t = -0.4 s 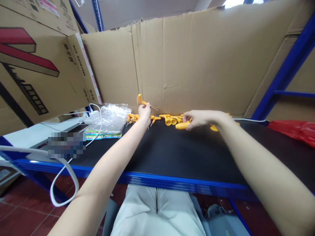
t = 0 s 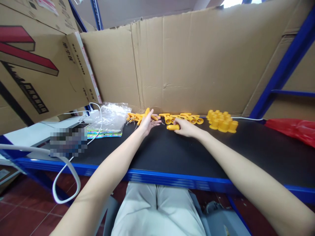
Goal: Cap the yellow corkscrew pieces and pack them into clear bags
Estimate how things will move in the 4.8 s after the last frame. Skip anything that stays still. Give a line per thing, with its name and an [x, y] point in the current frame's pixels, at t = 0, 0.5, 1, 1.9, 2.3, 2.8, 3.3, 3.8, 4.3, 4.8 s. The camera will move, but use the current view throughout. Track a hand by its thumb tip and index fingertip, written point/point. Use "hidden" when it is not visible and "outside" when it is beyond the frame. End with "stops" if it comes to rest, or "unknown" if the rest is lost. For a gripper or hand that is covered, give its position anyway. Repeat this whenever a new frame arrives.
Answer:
yellow T-handle corkscrew: [150, 116] [154, 119] [155, 121] [158, 124] stops
left hand: [153, 110]/[158, 114] [154, 116]/[160, 118] [155, 118]/[159, 120] [156, 121]/[158, 118] [158, 128]/[159, 124] stops
right hand: [177, 130]/[175, 127] [174, 131]/[172, 128] [177, 131]/[176, 127] [175, 130]/[174, 126] [175, 129]/[173, 124] [175, 121]/[176, 127] [175, 122]/[176, 126] stops

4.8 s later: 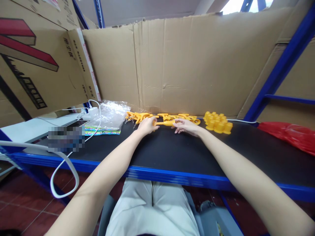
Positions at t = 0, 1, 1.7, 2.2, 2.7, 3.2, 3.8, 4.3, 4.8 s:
yellow T-handle corkscrew: [158, 123] [158, 124] [159, 123] [163, 121] [194, 107] [191, 110] [193, 116] [193, 116] hidden
yellow corkscrew cap: [169, 123] [169, 123] [171, 123] [175, 119] [199, 112] [193, 115] [196, 119] [198, 122] hidden
yellow corkscrew cap: hidden hidden hidden hidden hidden hidden hidden [206, 127] [189, 127]
left hand: [159, 127]/[157, 122] [160, 127]/[157, 122] [160, 128]/[158, 122] [163, 128]/[160, 114] [161, 127]/[162, 119] [161, 128]/[162, 120] [161, 128]/[162, 121] [146, 117]/[149, 116] [152, 119]/[154, 119]
right hand: [173, 124]/[172, 123] [173, 124]/[172, 123] [173, 119]/[172, 126] [179, 114]/[177, 118] [194, 113]/[200, 110] [192, 118]/[194, 113] [198, 114]/[201, 110] [202, 122]/[204, 120] [189, 124]/[188, 122]

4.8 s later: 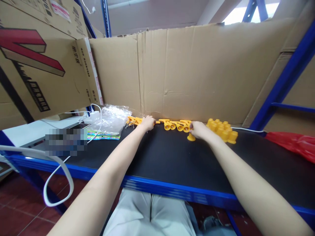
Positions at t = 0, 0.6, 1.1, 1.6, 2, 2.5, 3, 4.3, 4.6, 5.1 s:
yellow T-handle corkscrew: [150, 121] [151, 121] [155, 114] [148, 107] [149, 116] [154, 128] [153, 129] [157, 131] stops
yellow corkscrew cap: [191, 134] [189, 134] [188, 135] [181, 135] [175, 133] [176, 130] [176, 132] [170, 130] stops
left hand: [153, 124]/[155, 124] [155, 124]/[156, 126] [156, 114]/[157, 113] [151, 104]/[150, 102] [152, 118]/[153, 117] [152, 129]/[153, 125] [151, 131]/[151, 127] [158, 134]/[155, 129] [160, 135]/[155, 129] [161, 134]/[155, 127]
right hand: [191, 131]/[190, 129] [187, 131]/[187, 130] [187, 131]/[187, 129] [179, 133]/[180, 131] [173, 137]/[175, 136] [177, 135]/[176, 129] [177, 136]/[176, 131] [172, 135]/[171, 127] [173, 131]/[172, 130] [173, 133]/[173, 129]

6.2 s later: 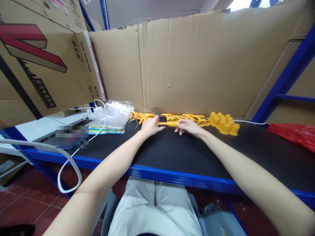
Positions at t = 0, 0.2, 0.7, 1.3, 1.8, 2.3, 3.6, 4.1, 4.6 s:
yellow T-handle corkscrew: [160, 123] [161, 123] [162, 124] [164, 119] [200, 108] [200, 114] stops
yellow corkscrew cap: [173, 123] [173, 123] [174, 124] [175, 119] [208, 113] [209, 117] [207, 119] stops
left hand: [165, 128]/[158, 121] [165, 128]/[159, 121] [166, 128]/[160, 121] [168, 127]/[162, 115] [164, 125]/[162, 115] [163, 125]/[162, 117] [163, 125]/[162, 118] [163, 125]/[162, 120] [151, 119]/[153, 118]
right hand: [176, 124]/[176, 125] [176, 121]/[177, 127] [177, 119]/[175, 127] [179, 116]/[178, 121] [203, 115]/[208, 111] [205, 120]/[208, 115] [214, 113]/[216, 110] [216, 119]/[222, 120] [217, 125]/[220, 120]

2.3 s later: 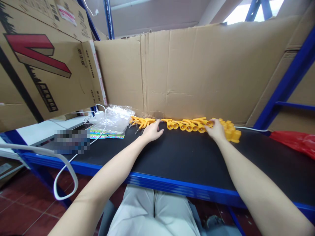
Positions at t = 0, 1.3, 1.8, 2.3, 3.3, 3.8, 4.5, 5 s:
yellow T-handle corkscrew: hidden hidden hidden [148, 122] [149, 121] [153, 123] [152, 116] [149, 112]
yellow corkscrew cap: hidden hidden hidden [221, 130] [200, 121] stops
left hand: [163, 130]/[163, 122] [163, 131]/[162, 123] [163, 130]/[162, 125] [151, 124]/[153, 123] [153, 123]/[156, 123] [153, 123]/[156, 124] [152, 119]/[153, 116] [148, 115]/[152, 113]
right hand: [206, 126]/[209, 121] [215, 119]/[216, 116] [217, 125]/[223, 127] [217, 131]/[221, 127] [201, 125]/[202, 122] stops

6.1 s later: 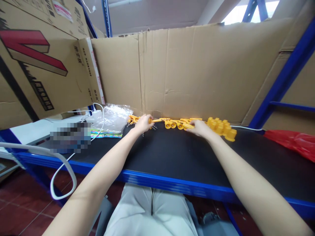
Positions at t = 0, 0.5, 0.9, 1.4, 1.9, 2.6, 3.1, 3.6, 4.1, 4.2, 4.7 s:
yellow T-handle corkscrew: [154, 121] [156, 128] [157, 128] [159, 127] stops
yellow corkscrew cap: [189, 126] [179, 128] [178, 128] [174, 128] stops
left hand: [153, 124]/[153, 120] [152, 131]/[154, 126] [154, 132]/[155, 127] [159, 129]/[160, 126] stops
right hand: [187, 130]/[188, 128] [179, 132]/[179, 127] [179, 132]/[178, 127] [176, 133]/[174, 124] [177, 124]/[176, 128] [178, 121]/[177, 132] [176, 131]/[174, 124] [176, 125]/[175, 131] [177, 127]/[175, 124] [177, 130]/[175, 124] [177, 125]/[177, 131]

